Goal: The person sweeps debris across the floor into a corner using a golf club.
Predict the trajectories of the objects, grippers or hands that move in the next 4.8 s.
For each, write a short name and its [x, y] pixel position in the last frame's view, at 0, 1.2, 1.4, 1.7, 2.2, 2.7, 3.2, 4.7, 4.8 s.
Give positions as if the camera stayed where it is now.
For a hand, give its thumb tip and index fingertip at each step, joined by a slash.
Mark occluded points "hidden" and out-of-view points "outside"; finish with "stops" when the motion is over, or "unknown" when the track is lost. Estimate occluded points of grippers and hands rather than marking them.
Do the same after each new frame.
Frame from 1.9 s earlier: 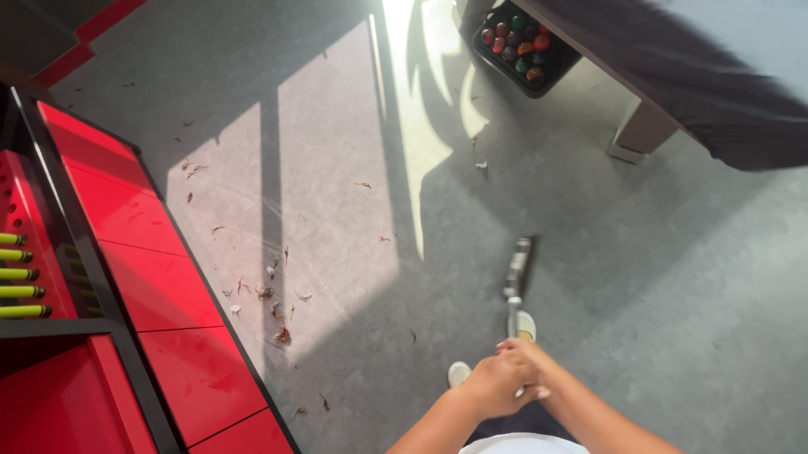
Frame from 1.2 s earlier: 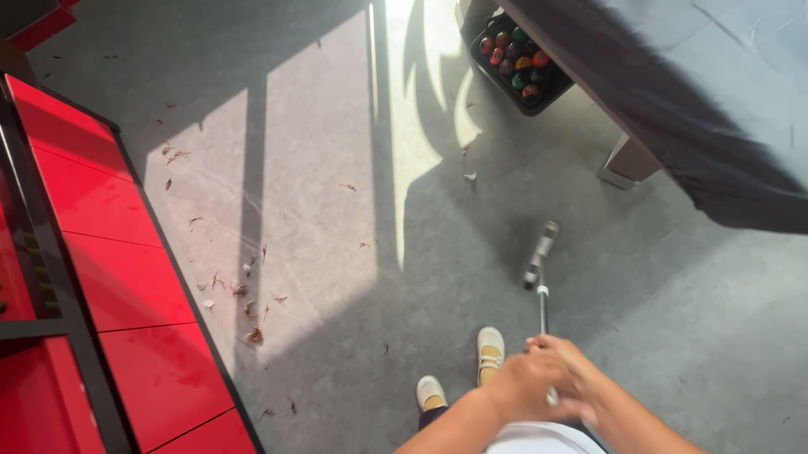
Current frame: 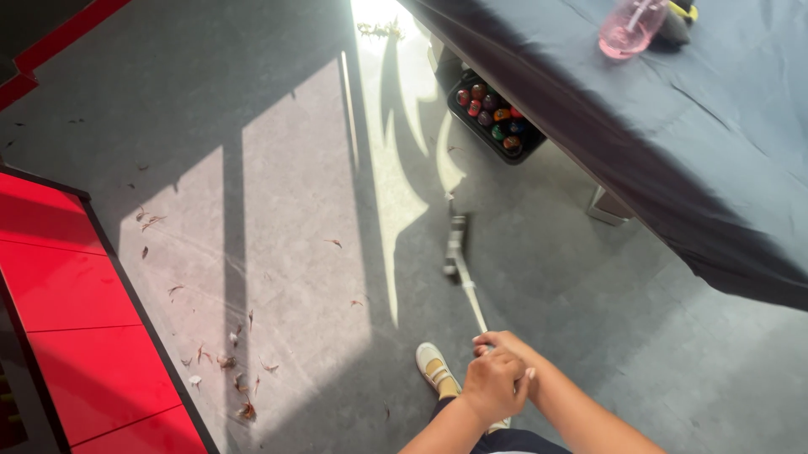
long-handled broom: [463, 271] [499, 220] [553, 190] [585, 150] [451, 168] [501, 144] [394, 174] [310, 348] [292, 351]
left hand: [532, 373]/[520, 381] [550, 329]/[535, 337] [563, 287]/[553, 293] [585, 222]/[577, 226] [515, 260]/[510, 268] [496, 190]/[486, 204] [445, 235]/[442, 252] [364, 426]/[361, 432] [357, 409]/[352, 415]
right hand: [474, 339]/[485, 348] [510, 301]/[509, 304] [540, 270]/[540, 277] [569, 215]/[569, 221] [472, 252]/[478, 257] [487, 198]/[486, 204] [418, 247]/[421, 248] [343, 407]/[351, 412] [327, 398]/[337, 401]

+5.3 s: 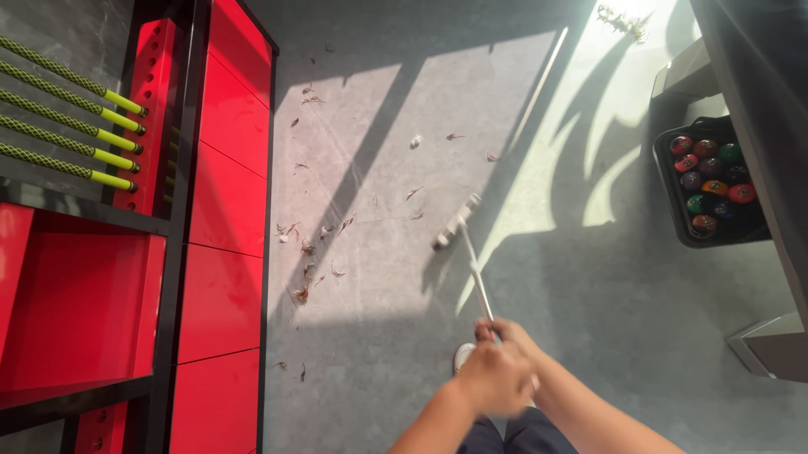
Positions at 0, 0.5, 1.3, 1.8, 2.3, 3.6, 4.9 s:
long-handled broom: [470, 252] [454, 270] [462, 341] outside [446, 349] outside [337, 351]
clump of dry brown leaves: [304, 275] [304, 275] [304, 275] [304, 275] [304, 275] [304, 275] [321, 317]
left hand: [530, 382]/[520, 382] [541, 370]/[532, 373] outside outside [557, 391]/[560, 419] [476, 441]/outside [438, 331]/[440, 339]
right hand: [477, 321]/[487, 332] [476, 325]/[483, 332] [481, 360]/[484, 366] outside [490, 353]/[489, 357] outside [397, 336]/[397, 340]

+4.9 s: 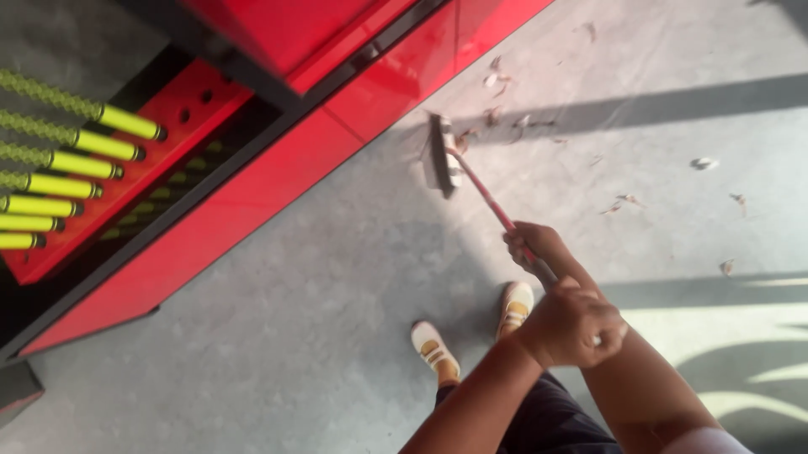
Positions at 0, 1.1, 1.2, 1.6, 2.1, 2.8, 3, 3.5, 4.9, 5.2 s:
long-handled broom: [480, 189] [520, 191] [483, 215] [590, 171] [486, 228] [451, 208] [470, 176] [496, 215] [579, 240] [627, 201]
clump of dry brown leaves: [476, 130] [564, 136] [564, 136] [576, 127] [610, 129] [610, 129] [610, 129] [610, 129] [610, 129] [624, 126]
left hand: [618, 330]/[607, 335] [662, 375]/[642, 372] [656, 377]/[634, 377] [723, 326]/[686, 332] [668, 370]/[643, 369] [626, 324]/[609, 331] [632, 277]/[614, 287] [671, 397]/[656, 390] [725, 431]/[706, 422] [708, 407]/[690, 403]
right hand: [512, 231]/[508, 234] [539, 267]/[530, 258] [507, 287]/[503, 272] [586, 229]/[580, 231] [518, 281]/[511, 269] [489, 246]/[487, 258] [499, 211]/[496, 221] [525, 285]/[521, 286] [576, 288]/[575, 284] [595, 269]/[598, 259]

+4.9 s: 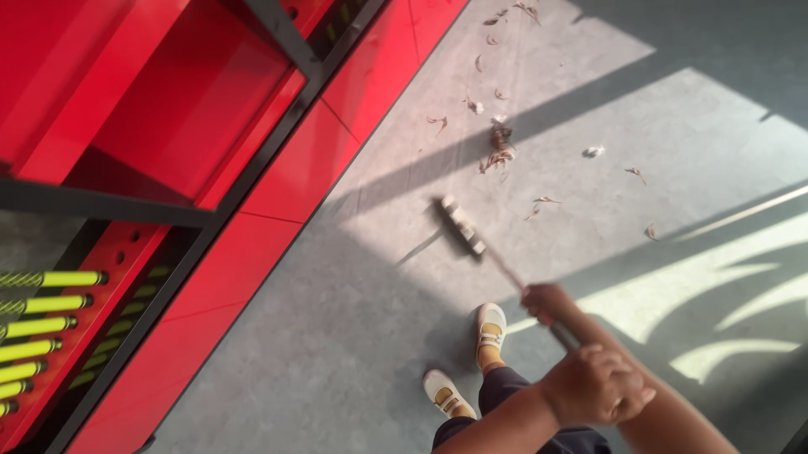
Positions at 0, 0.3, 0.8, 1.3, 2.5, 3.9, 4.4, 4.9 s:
long-handled broom: [490, 255] [516, 206] [460, 197] [406, 164] [531, 239] [562, 130] [609, 250] [657, 134]
left hand: [642, 395]/[630, 392] [626, 376]/[614, 377] [581, 318]/[557, 320] [500, 311]/[486, 310] [468, 341]/[449, 308] [495, 201]/[480, 189] [544, 262]/[531, 252] [610, 260]/[596, 239]
right hand: [517, 296]/[517, 292] [528, 271]/[529, 261] [481, 255]/[483, 247] [431, 242]/[431, 232] [484, 269]/[478, 267] [503, 163]/[502, 177] [543, 255]/[541, 266] [588, 188]/[588, 198]

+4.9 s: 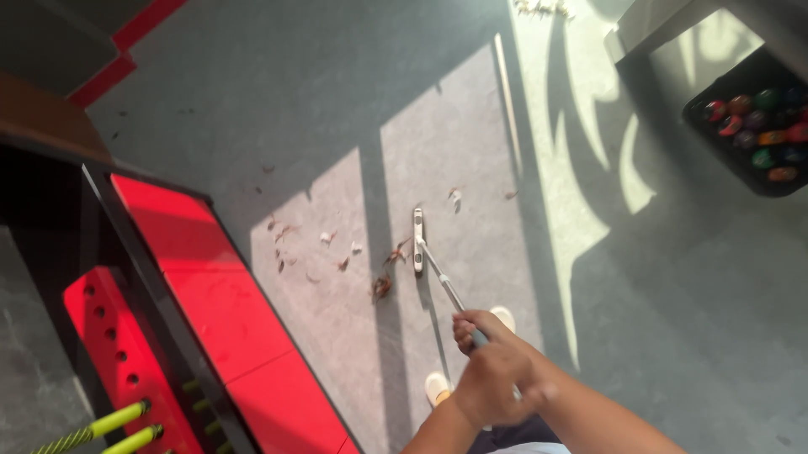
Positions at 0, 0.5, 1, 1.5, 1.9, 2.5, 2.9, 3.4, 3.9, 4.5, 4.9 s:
long-handled broom: [434, 265] [572, 225] [484, 185] [521, 181] [433, 162] [458, 145] [514, 114] [498, 104] [578, 32] outside outside
left hand: [549, 392]/[521, 388] [611, 328]/[596, 330] [607, 309]/[585, 309] [547, 274]/[538, 274] [529, 270]/[517, 270] [519, 212]/[508, 219] [613, 209]/[604, 211] [570, 162]/[560, 168] [641, 106]/[627, 115] [574, 38]/[562, 44] outside/[564, 1]
right hand: [459, 317]/[469, 323] [547, 284]/[556, 292] [505, 261]/[515, 267] [500, 247]/[513, 252] [468, 230]/[487, 238] [473, 202]/[479, 206] [549, 172]/[567, 177] [511, 167]/[525, 166] [577, 109]/[592, 108] [509, 59]/[523, 59] [544, 61]/[549, 60]

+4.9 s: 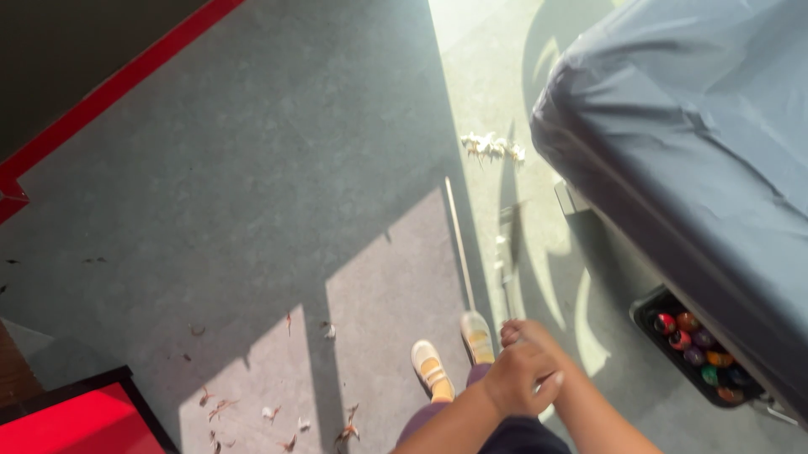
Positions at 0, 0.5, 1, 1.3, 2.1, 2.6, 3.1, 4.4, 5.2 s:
long-handled broom: [508, 265] [475, 225] [520, 187] [444, 236] [333, 301] [368, 326] [279, 422] outside [283, 394]
clump of white scraps: [492, 148] [492, 148] [485, 159] [385, 195] [282, 256] [225, 403] stops
left hand: [558, 384]/[547, 388] [607, 355]/[587, 356] [579, 273]/[571, 279] [575, 325]/[561, 335] [467, 352]/[457, 369] [460, 438]/[449, 450] outside outside [398, 396]/[395, 416]
right hand: [505, 326]/[513, 336] [511, 296]/[522, 302] [514, 255]/[525, 258] [482, 304]/[494, 309] [397, 345]/[405, 348] [409, 382]/[423, 384] [368, 441]/[381, 443] outside [353, 401]/[368, 393]

